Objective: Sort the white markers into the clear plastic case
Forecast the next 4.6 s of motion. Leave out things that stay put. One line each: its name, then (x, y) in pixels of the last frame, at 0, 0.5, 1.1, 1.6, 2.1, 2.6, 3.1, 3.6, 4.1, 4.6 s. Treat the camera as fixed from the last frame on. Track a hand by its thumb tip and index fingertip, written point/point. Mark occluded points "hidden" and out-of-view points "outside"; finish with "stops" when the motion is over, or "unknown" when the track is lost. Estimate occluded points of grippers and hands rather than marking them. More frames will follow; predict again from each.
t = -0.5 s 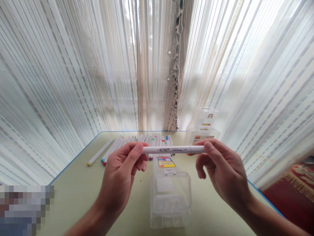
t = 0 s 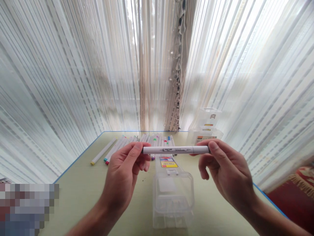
right hand: (211, 142)/(200, 148) (209, 143)/(199, 147) (208, 143)/(199, 147) (206, 145)/(198, 146) (206, 145)/(199, 145) (206, 145)/(199, 146) (204, 145)/(199, 145) (204, 146)/(198, 145) (201, 144)/(195, 141) (201, 145)/(194, 142)

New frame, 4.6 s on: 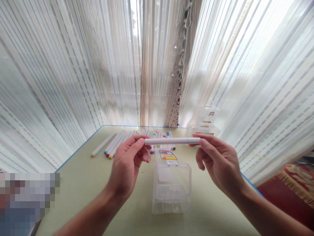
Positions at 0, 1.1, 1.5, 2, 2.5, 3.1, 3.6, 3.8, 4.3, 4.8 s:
left hand: (146, 139)/(150, 140) (146, 138)/(151, 139) (144, 139)/(151, 139) (152, 140)/(151, 141) (149, 138)/(151, 141) (150, 141)/(151, 141) (153, 141)/(152, 141) (156, 143)/(152, 142) (161, 147)/(155, 147) (151, 142)/(152, 142)
right hand: (200, 139)/(193, 136) (201, 139)/(194, 134) (201, 140)/(194, 137) (197, 142)/(192, 138) (196, 142)/(193, 138) (197, 141)/(191, 138) (197, 142)/(193, 139) (194, 143)/(193, 141) (192, 144)/(196, 146) (198, 141)/(193, 139)

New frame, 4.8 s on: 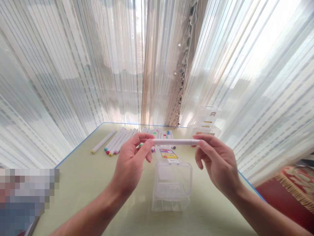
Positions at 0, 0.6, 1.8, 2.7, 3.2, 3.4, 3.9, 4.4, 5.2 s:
left hand: (152, 140)/(153, 140) (153, 142)/(153, 137) (169, 157)/(163, 142) (151, 137)/(147, 134) (159, 141)/(150, 138) (159, 141)/(150, 139) (157, 139)/(151, 136) (156, 136)/(153, 142) (149, 132)/(150, 150)
right hand: (199, 141)/(194, 138) (200, 141)/(195, 137) (190, 142)/(185, 138) (195, 141)/(192, 137) (195, 148)/(192, 138) (196, 150)/(193, 138) (203, 137)/(198, 136) (205, 138)/(198, 138) (212, 139)/(205, 138)

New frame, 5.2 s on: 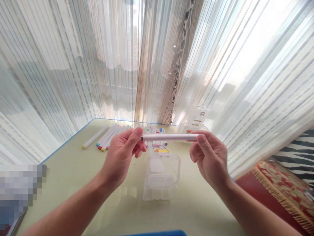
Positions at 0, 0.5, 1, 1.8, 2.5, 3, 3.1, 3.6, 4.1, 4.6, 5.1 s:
white marker with black ends: (170, 137) (200, 152) (186, 178) (156, 182) (155, 175) (155, 174) (155, 174) (153, 174) (151, 174) stops
left hand: (143, 127)/(143, 145) (143, 135)/(144, 143) (148, 138)/(151, 145) (156, 146)/(162, 155) (156, 146)/(161, 156) (156, 147)/(159, 158) (156, 147)/(160, 158) (155, 148)/(160, 158) (153, 147)/(159, 157) (151, 145)/(158, 153) (141, 138)/(141, 142)
right hand: (199, 136)/(193, 134) (232, 138)/(223, 140) (201, 191)/(203, 178) (156, 194)/(152, 182) (156, 190)/(153, 178) (156, 190)/(155, 177) (155, 190)/(155, 176) (153, 187)/(154, 176) (153, 189)/(154, 178) (190, 207)/(178, 198) (180, 138)/(178, 143)

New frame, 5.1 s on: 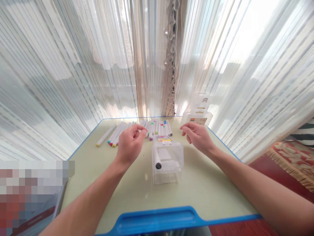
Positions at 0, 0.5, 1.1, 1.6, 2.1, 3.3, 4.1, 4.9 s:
white marker with dark blue ends: hidden hidden hidden hidden (132, 129) (170, 128) (168, 132) (166, 131)
left hand: (145, 131)/(146, 135) (135, 132)/(136, 132) (138, 136)/(136, 133) (138, 138)/(136, 133) (134, 132)/(133, 129) (154, 130)/(154, 128) (157, 133)/(155, 134) (147, 130)/(153, 130)
right hand: (183, 128)/(181, 132) (177, 134)/(178, 140) (176, 137)/(177, 143) (176, 137)/(176, 143) (176, 138)/(176, 143) (192, 123)/(186, 125) (183, 129)/(182, 131) (189, 123)/(183, 129)

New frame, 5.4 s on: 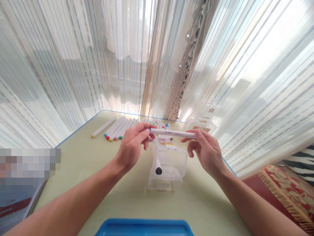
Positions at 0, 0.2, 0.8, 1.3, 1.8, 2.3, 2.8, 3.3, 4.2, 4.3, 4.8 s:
right hand: (196, 130)/(187, 135) (195, 130)/(187, 135) (192, 138)/(190, 132) (191, 136)/(189, 133) (191, 134)/(189, 132) (189, 134)/(189, 133) (190, 134)/(187, 133) (193, 132)/(188, 133) stops

